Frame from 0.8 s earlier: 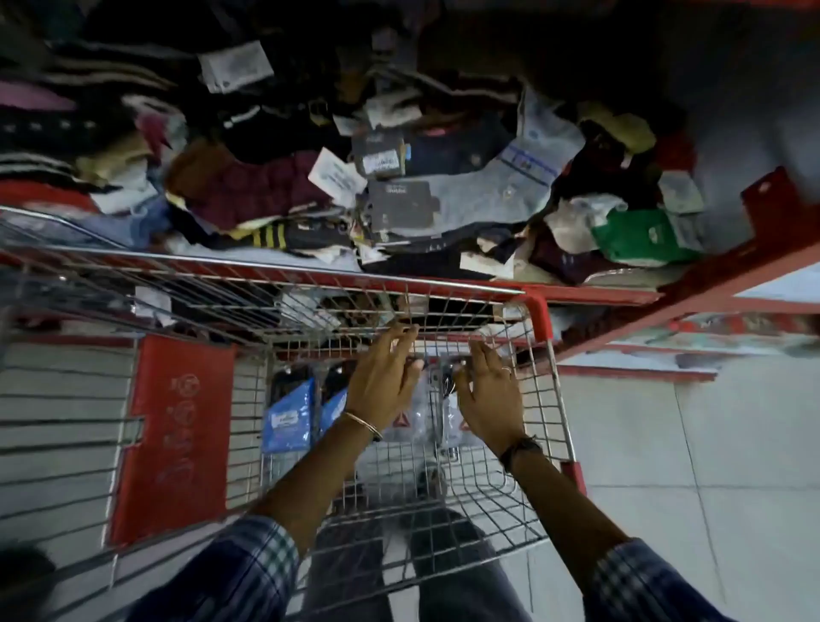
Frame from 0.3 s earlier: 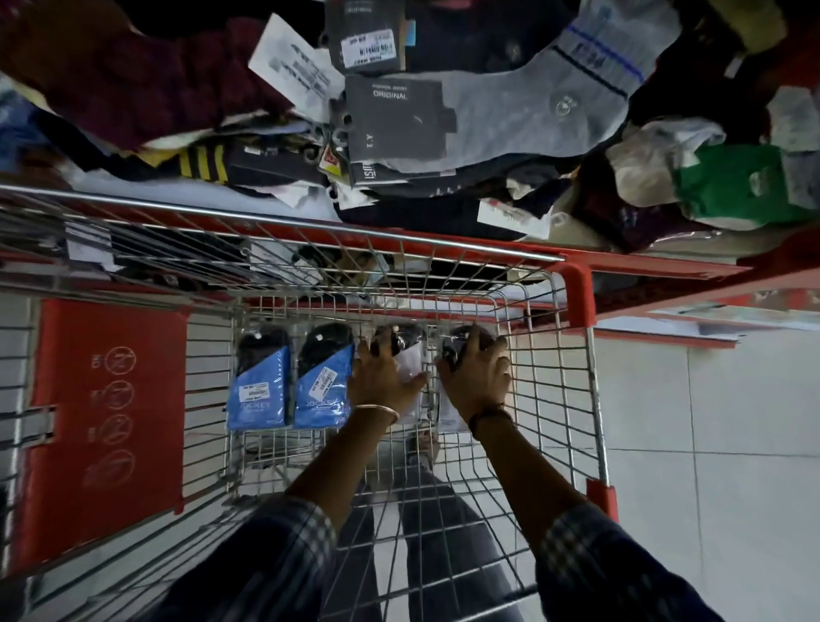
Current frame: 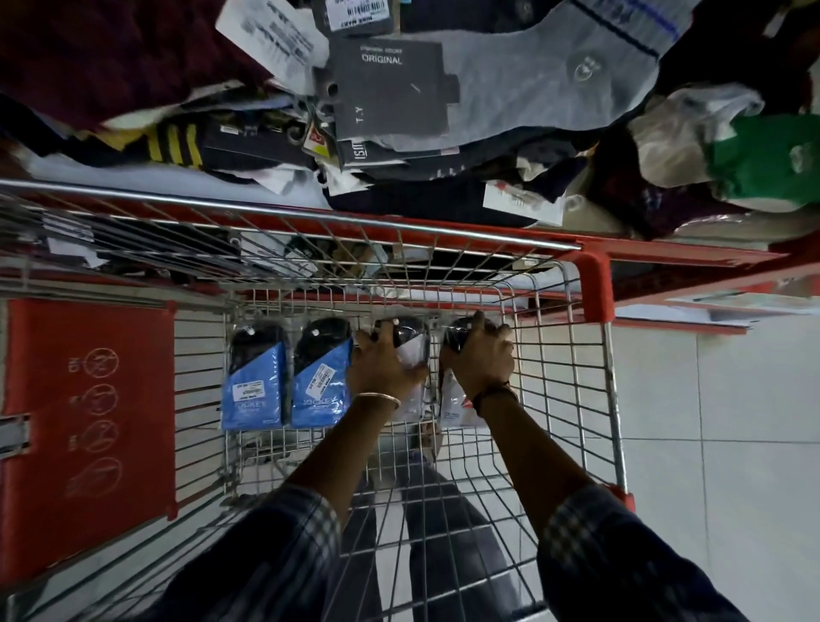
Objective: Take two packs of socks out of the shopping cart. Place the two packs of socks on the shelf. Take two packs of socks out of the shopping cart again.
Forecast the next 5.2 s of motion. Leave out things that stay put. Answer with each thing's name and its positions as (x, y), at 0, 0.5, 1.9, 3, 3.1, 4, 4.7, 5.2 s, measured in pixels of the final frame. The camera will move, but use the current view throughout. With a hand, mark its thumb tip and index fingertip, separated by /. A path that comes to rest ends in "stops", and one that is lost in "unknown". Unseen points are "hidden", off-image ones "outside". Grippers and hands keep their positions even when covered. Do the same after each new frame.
grey and black Reebok sock pack: (401, 369) (385, 372) hidden hidden hidden hidden hidden hidden
left hand: (431, 366)/(391, 330) (416, 379)/(359, 333) unknown

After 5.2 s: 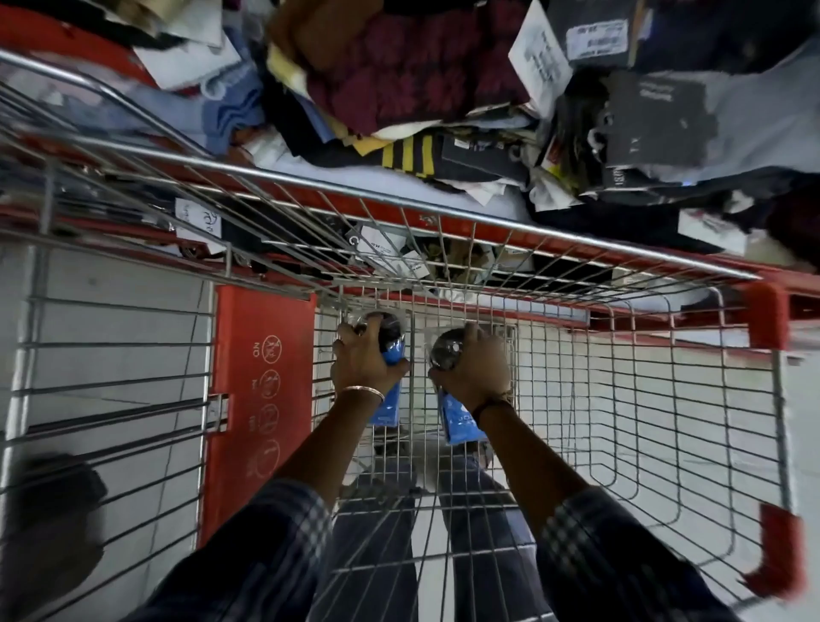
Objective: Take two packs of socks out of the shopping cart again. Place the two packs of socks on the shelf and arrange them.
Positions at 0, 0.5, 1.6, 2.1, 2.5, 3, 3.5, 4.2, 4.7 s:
blue and black Jockey sock pack: (381, 368) (390, 353) hidden hidden hidden hidden hidden hidden hidden
blue and black Jockey sock pack: (459, 382) (492, 365) hidden hidden hidden hidden hidden hidden hidden
left hand: (408, 364)/(379, 320) (429, 356)/(361, 284) unknown
right hand: (430, 375)/(468, 332) (449, 350)/(524, 289) unknown

